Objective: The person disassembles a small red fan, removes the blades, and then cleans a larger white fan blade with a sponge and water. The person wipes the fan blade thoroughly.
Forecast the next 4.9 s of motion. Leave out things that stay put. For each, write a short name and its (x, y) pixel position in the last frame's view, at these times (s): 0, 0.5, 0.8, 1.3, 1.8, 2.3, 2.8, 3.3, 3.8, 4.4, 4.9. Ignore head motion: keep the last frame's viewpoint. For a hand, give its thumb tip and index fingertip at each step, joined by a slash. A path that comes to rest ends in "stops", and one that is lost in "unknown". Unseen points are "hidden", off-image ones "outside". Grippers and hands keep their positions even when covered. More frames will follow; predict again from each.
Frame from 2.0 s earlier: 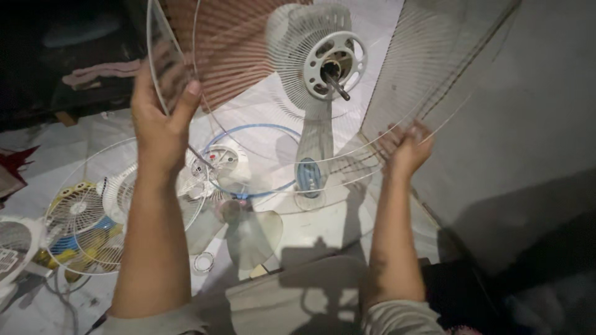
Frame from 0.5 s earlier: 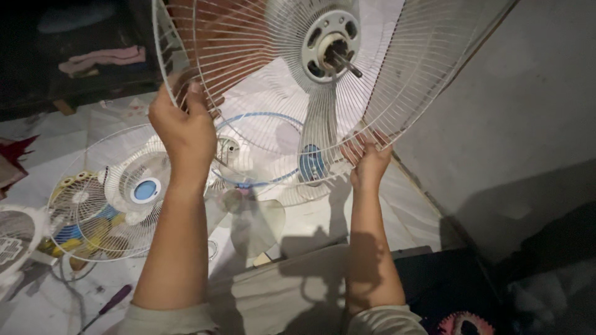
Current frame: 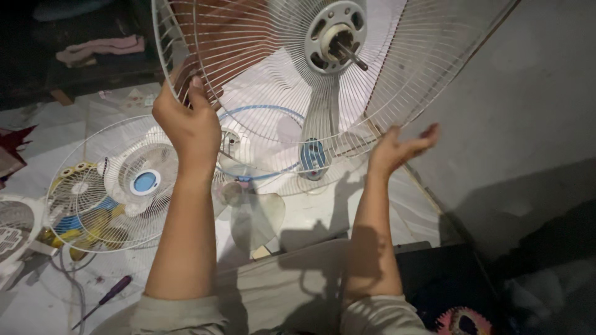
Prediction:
white wire rear fan guard: (335, 37) (343, 41) (341, 44) (345, 47) (356, 17) stops
white plastic lock ring: (217, 238) (217, 238) hidden hidden hidden (234, 235) (222, 226) (209, 55) (345, 16) (346, 2) outside
left hand: (196, 78)/(192, 57) (206, 80)/(194, 58) (206, 72)/(197, 53) (219, 71)/(195, 50) unknown
right hand: (397, 127)/(440, 125) (327, 57)/(355, 24) (328, 55)/(355, 25) (335, 54)/(370, 23) (361, 160)/(382, 151) (247, 238)/(245, 224) (230, 237)/(227, 223) (337, 107)/(348, 81) (353, 63)/(390, 10) (344, 55)/outside (343, 57)/outside

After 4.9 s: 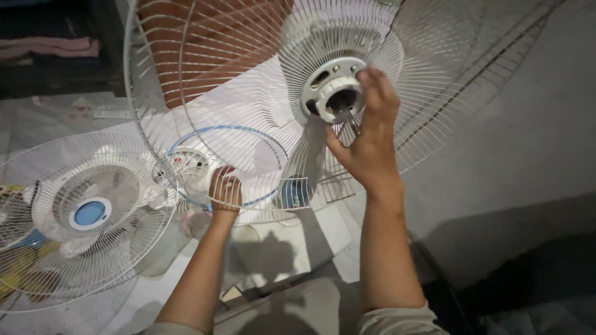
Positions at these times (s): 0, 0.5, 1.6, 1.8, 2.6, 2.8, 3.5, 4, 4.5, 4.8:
white wire rear fan guard: (335, 87) (335, 87) (340, 84) (344, 82) (341, 83) (341, 85) (344, 81) stops
left hand: (236, 180)/(231, 168) (191, 193)/(182, 181) (209, 157)/(216, 145) stops
right hand: (321, 127)/(362, 78) (321, 123)/(355, 80) (324, 123)/(359, 77) (323, 123)/(363, 74) (318, 118)/(366, 82) (325, 121)/(364, 80) (323, 114)/(370, 78) (327, 115)/(370, 80) (322, 113)/(373, 82) (327, 119)/(369, 94)

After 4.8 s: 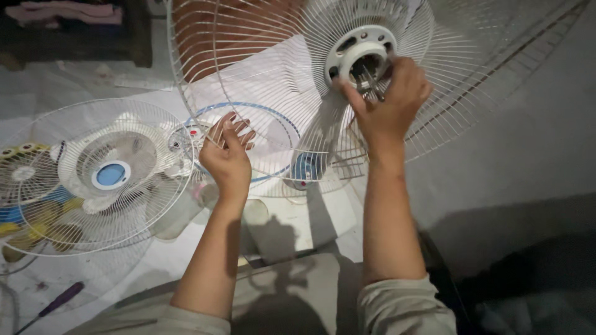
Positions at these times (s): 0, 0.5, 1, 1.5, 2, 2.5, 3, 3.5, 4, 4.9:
white plastic lock ring: (364, 65) (362, 66) (363, 66) (359, 63) (358, 64) (358, 63) (358, 59) (356, 55) (358, 63) (360, 59)
right hand: (342, 89)/(383, 64) (346, 85)/(384, 70) (345, 88)/(388, 55) (343, 85)/(383, 57) (331, 80)/(379, 61) (330, 91)/(381, 58) (331, 86)/(379, 46) (331, 74)/(379, 56) (336, 92)/(380, 45) (335, 84)/(384, 47)

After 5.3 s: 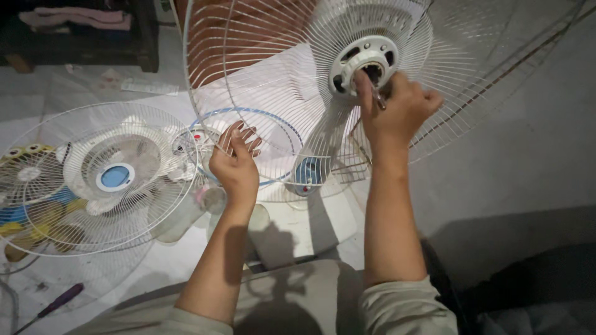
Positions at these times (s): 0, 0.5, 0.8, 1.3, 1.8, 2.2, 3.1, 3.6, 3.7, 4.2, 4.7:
white wire rear fan guard: (364, 67) (363, 70) (363, 66) (366, 68) (368, 66) (364, 63) (357, 64) (360, 65) (357, 68) (172, 265) (172, 265)
left hand: (236, 132)/(241, 123) (235, 132)/(240, 125) (235, 132)/(239, 124) (237, 134)/(242, 125) (238, 133)/(243, 125) (237, 133)/(242, 123) (240, 135)/(245, 126) (239, 133)/(244, 123) (241, 132)/(244, 122) (178, 230)/(157, 212) (37, 289)/(25, 276)
right hand: (348, 86)/(382, 85) (346, 84)/(387, 79) (336, 92)/(383, 62) (338, 93)/(376, 60) (343, 97)/(376, 55) (332, 80)/(380, 63) (345, 95)/(382, 62) (339, 93)/(380, 65) (341, 91)/(382, 64) (245, 232)/(261, 213) (193, 284)/(194, 264)

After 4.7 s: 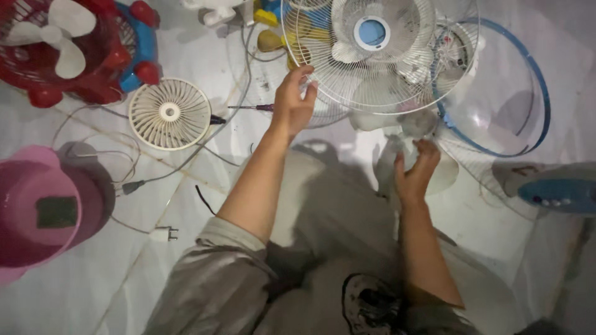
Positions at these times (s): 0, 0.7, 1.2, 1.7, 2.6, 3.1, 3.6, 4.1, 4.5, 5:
large translucent fan blade: (417, 126) (420, 127) (409, 129) (417, 141) (407, 131) (432, 115) (518, 111) (493, 126) (496, 126) (507, 116)
pink plastic basin: (39, 214) (39, 214) (39, 214) (39, 214) (16, 225) (75, 185) (389, 155) (431, 178) (441, 185) (413, 154)
green sponge: (57, 212) (57, 212) (57, 212) (57, 212) (49, 230) (105, 203) (411, 201) (452, 195) (463, 194) (430, 160)
left hand: (316, 82)/(311, 65) (377, 98)/(376, 80) (392, 145)/(390, 137) (383, 138)/(396, 127) (101, 213)/(76, 205) (127, 228)/(135, 206) (343, 209)/(352, 201) (374, 207)/(394, 203) (382, 215)/(402, 211) (375, 184)/(392, 181)
right hand: (402, 154)/(419, 140) (384, 165)/(395, 154) (422, 154)/(432, 150) (449, 159)/(448, 162) (458, 167)/(447, 163) (476, 162)/(468, 160) (556, 166)/(550, 158) (532, 160)/(528, 155) (534, 160)/(529, 159) (525, 163)/(530, 155)

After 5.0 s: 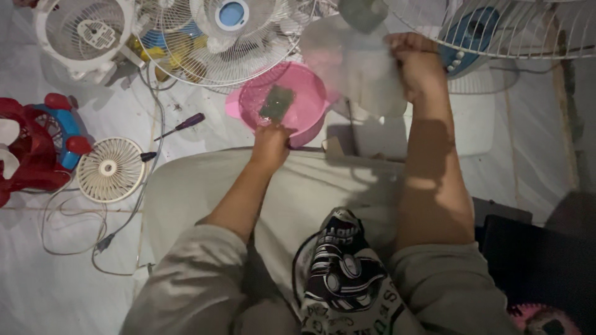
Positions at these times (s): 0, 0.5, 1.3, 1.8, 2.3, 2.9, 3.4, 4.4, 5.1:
large translucent fan blade: (361, 19) (315, 23) outside (154, 43) (160, 60) (152, 53) (144, 55) (150, 51) (166, 51)
pink plastic basin: (282, 104) (281, 94) (264, 103) stops
green sponge: (277, 103) (269, 110) (257, 121) (257, 121) (287, 107) (309, 97) (308, 93) (308, 93) (155, 13)
left hand: (284, 145)/(296, 134) (290, 136)/(293, 132) (214, 84)/(243, 96) (161, 67)/(170, 50) (164, 73)/(167, 67) (158, 65)/(145, 71) (152, 63)/(142, 63) (158, 62)/(147, 58) (178, 62)/(154, 56)
right hand: (393, 50)/(390, 41) (353, 54)/(346, 50) (217, 41)/(188, 30) (264, 93)/(257, 89) (317, 120)/(317, 115) (317, 97)/(321, 101) (324, 105)/(322, 86) (318, 86)/(322, 95) (230, 30)/(210, 16)

